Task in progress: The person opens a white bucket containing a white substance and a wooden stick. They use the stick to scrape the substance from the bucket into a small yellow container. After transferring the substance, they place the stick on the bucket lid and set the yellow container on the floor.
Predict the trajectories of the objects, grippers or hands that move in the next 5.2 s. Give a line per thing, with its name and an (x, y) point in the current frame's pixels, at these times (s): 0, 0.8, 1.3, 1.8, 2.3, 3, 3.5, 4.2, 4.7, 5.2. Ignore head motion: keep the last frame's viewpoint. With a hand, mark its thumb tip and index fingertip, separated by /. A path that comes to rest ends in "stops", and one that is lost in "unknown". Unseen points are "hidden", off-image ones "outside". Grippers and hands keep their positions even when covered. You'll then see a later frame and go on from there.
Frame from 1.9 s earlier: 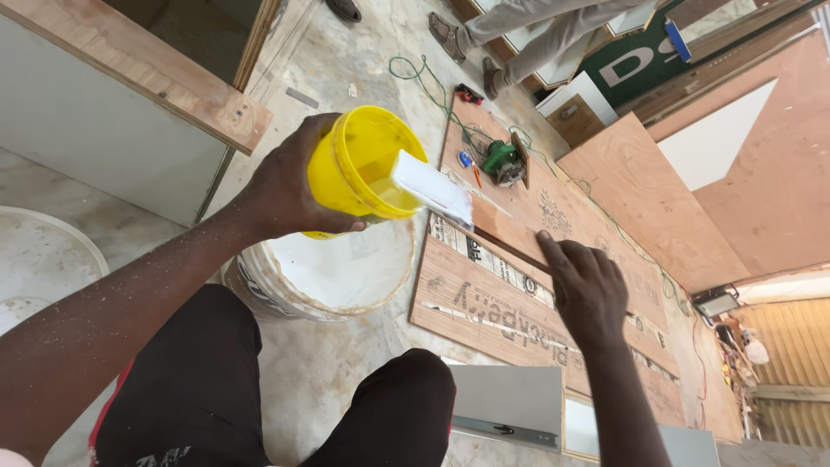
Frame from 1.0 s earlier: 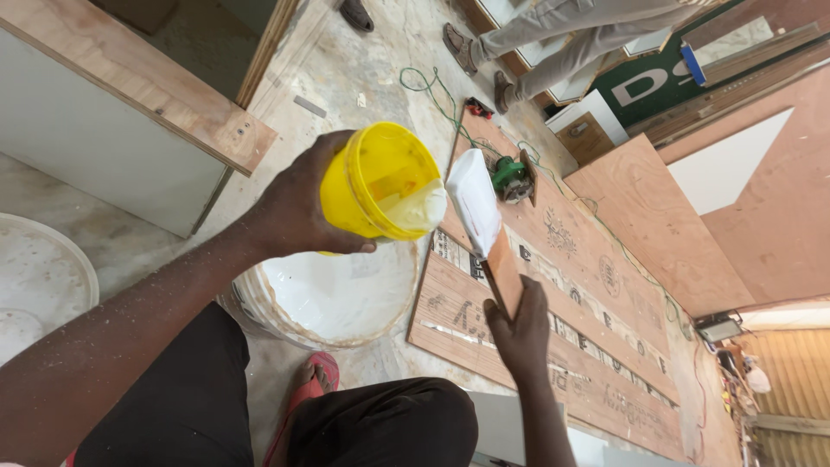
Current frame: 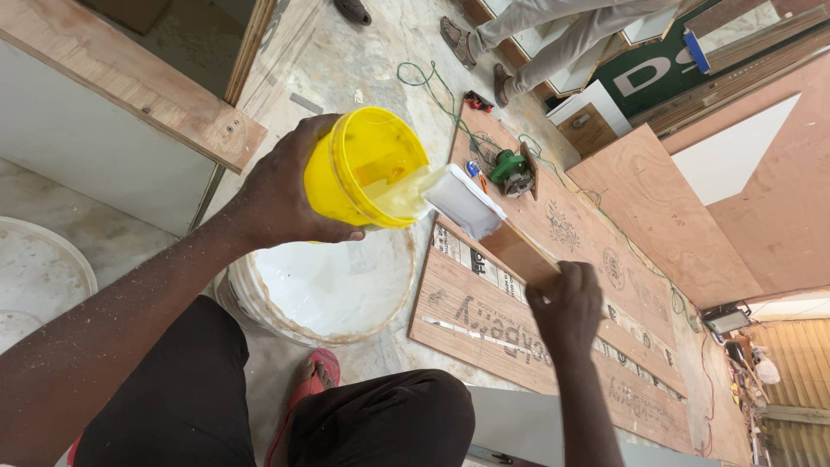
small yellow plastic container: (366, 169) (362, 169) (392, 191) (369, 175) (373, 181) (383, 190) (381, 191) (340, 161) (380, 193) (365, 197)
flat wooden stick with white-coated tip: (521, 256) (548, 258) (493, 237) (532, 261) (580, 266) (618, 250) (619, 240) (599, 245) (491, 230) (478, 252)
left hand: (358, 239)/(343, 123) (350, 239)/(336, 115) (379, 259)/(368, 140) (356, 246)/(350, 125) (351, 252)/(357, 126) (355, 249)/(375, 128) (355, 248)/(372, 130) (336, 233)/(311, 113) (374, 259)/(352, 149) (359, 258)/(352, 144)
right hand: (530, 287)/(560, 266) (583, 314)/(571, 288) (516, 295)/(500, 268) (548, 298)/(556, 290) (605, 301)/(621, 284) (654, 279)/(679, 269) (653, 268)/(680, 258) (633, 286)/(641, 257) (494, 282)/(507, 255) (490, 296)/(504, 257)

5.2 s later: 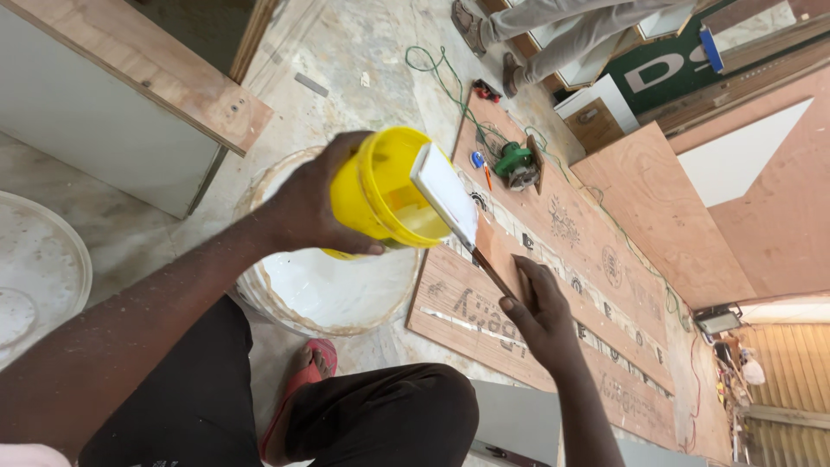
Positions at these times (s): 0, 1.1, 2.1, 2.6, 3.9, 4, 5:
small yellow plastic container: (386, 192) (369, 157) (364, 166) (274, 110) (322, 168) (331, 164) (415, 208)
flat wooden stick with white-coated tip: (493, 253) (512, 249) (460, 196) (519, 245) (440, 283) (453, 292) (548, 288)
left hand: (377, 253)/(376, 138) (360, 231)/(342, 108) (355, 214)/(344, 119) (278, 197)/(225, 78) (294, 227)/(314, 113) (299, 222)/(328, 110) (392, 265)/(404, 158)
right hand: (502, 298)/(518, 260) (521, 293)/(549, 270) (470, 251)/(483, 208) (542, 270)/(538, 248) (479, 292)/(481, 282) (488, 304)/(490, 299) (569, 316)/(589, 316)

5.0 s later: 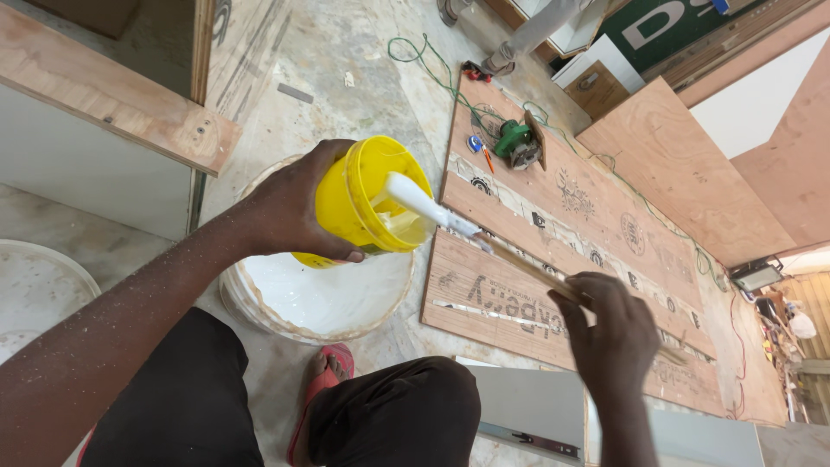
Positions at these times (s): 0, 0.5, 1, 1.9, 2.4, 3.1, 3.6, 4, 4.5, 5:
small yellow plastic container: (372, 198) (364, 198) (350, 197) (354, 194) (347, 191) (344, 189) (329, 173) (330, 182) (320, 167) (328, 180)
flat wooden stick with white-coated tip: (529, 265) (499, 256) (544, 265) (499, 253) (572, 254) (501, 256) (578, 244) (469, 252) (530, 264) (467, 243)
left hand: (354, 261)/(353, 147) (352, 263)/(352, 144) (335, 262)/(332, 145) (349, 263)/(339, 138) (336, 265)/(326, 139) (341, 258)/(321, 135) (324, 248)/(302, 121) (327, 256)/(310, 127) (306, 243)/(289, 117) (313, 250)/(305, 123)
right hand: (554, 292)/(575, 288) (528, 289)/(519, 260) (592, 294)/(559, 265) (506, 278)/(532, 246) (587, 280)/(613, 252) (519, 278)/(531, 266) (586, 284)/(609, 264) (477, 309)/(493, 255) (552, 315)/(553, 260) (505, 274)/(473, 275)

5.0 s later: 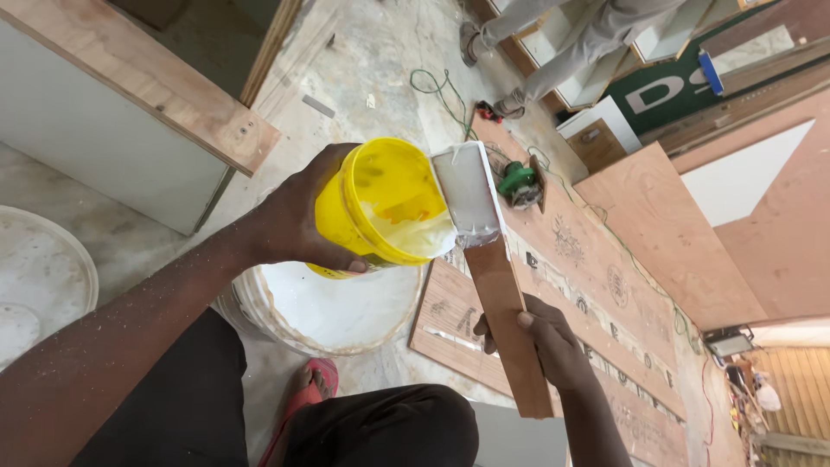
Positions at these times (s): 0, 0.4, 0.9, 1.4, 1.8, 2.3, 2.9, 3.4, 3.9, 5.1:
small yellow plastic container: (383, 205) (357, 193) (367, 207) (352, 200) (358, 204) (363, 203) (310, 150) (285, 168) (301, 180) (416, 228)
flat wooden stick with white-coated tip: (494, 279) (536, 306) (521, 261) (538, 286) (595, 266) (607, 264) (534, 257) (386, 251) (398, 259) (576, 301)
left hand: (360, 269)/(368, 150) (333, 264)/(342, 138) (344, 272)/(352, 155) (329, 274)/(338, 145) (331, 276)/(345, 142) (336, 275)/(352, 142) (302, 241)/(260, 95) (292, 257)/(208, 121) (291, 260)/(255, 121) (391, 284)/(412, 176)
right hand: (530, 314)/(495, 310) (573, 338)/(546, 336) (526, 309)/(509, 296) (556, 313)/(552, 303) (617, 286)/(625, 263) (613, 276)/(625, 257) (507, 264)/(511, 254) (340, 276)/(342, 274) (356, 267)/(352, 260) (582, 310)/(600, 308)

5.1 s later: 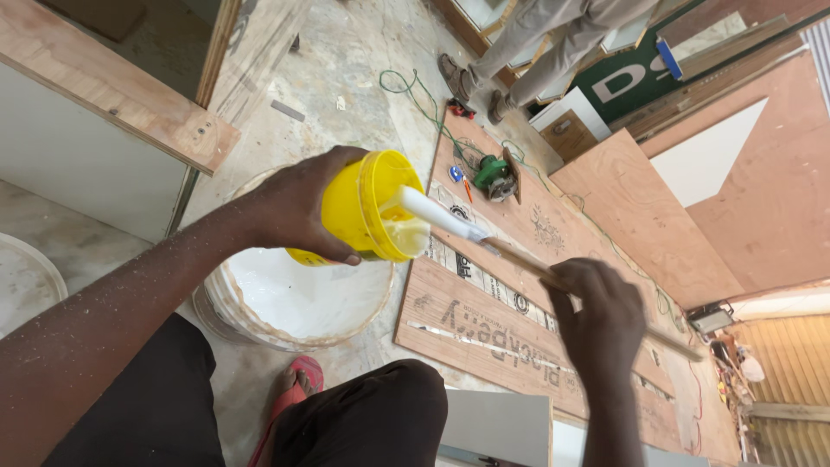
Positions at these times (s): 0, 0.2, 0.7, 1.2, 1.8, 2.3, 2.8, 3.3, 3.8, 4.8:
flat wooden stick with white-coated tip: (538, 270) (509, 268) (515, 273) (539, 269) (502, 261) (538, 265) (516, 260) (547, 273) (545, 267) (502, 273)
left hand: (349, 265)/(364, 156) (356, 267)/(365, 156) (354, 259)/(358, 152) (345, 263)/(349, 153) (355, 272)/(357, 158) (351, 266)/(351, 153) (356, 275)/(357, 159) (353, 274)/(352, 160) (352, 273)/(349, 157) (346, 268)/(345, 153)
right hand: (545, 279)/(561, 275) (518, 275)/(526, 274) (529, 285)/(511, 260) (558, 293)/(555, 249) (500, 282)/(521, 245) (540, 278)/(557, 252) (521, 278)/(544, 254) (548, 283)/(564, 262) (547, 289)/(573, 264) (496, 305)/(508, 257)

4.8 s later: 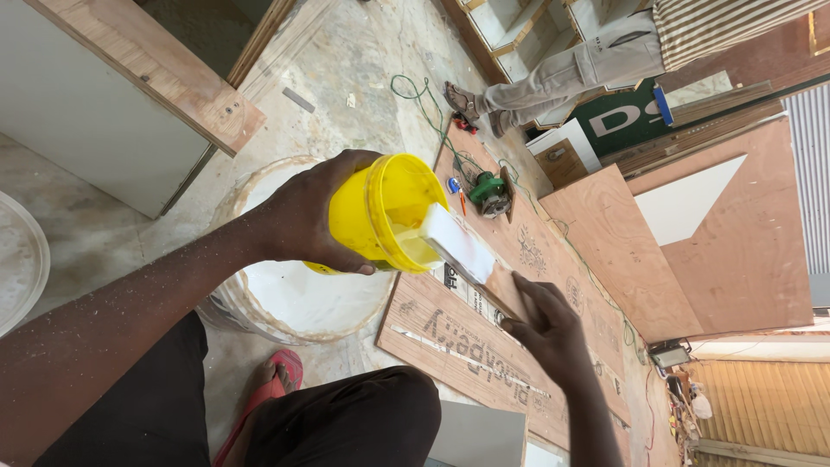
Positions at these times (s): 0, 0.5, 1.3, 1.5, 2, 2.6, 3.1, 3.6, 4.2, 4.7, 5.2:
small yellow plastic container: (385, 215) (384, 208) (388, 219) (387, 219) (383, 215) (384, 222) (385, 213) (373, 178) (378, 160) (370, 207) (329, 134)
flat wooden stick with white-coated tip: (508, 293) (560, 312) (501, 296) (523, 306) (583, 301) (596, 274) (595, 259) (622, 281) (483, 257) (549, 296) (504, 279)
left hand: (364, 274)/(377, 159) (362, 272)/(377, 156) (360, 276)/(384, 160) (355, 274)/(380, 159) (352, 276)/(377, 152) (354, 275)/(383, 159) (354, 264)/(385, 150) (343, 240)/(361, 113) (357, 230)/(363, 104) (347, 256)/(355, 135) (312, 218)/(280, 82)
right hand: (500, 323)/(516, 277) (562, 343)/(568, 297) (518, 297)/(505, 291) (543, 308)/(530, 303) (603, 309)/(601, 294) (606, 286)/(627, 256) (604, 266)/(627, 243) (624, 284)/(634, 262) (479, 292)/(492, 256) (538, 324)/(554, 294) (499, 304)/(512, 267)

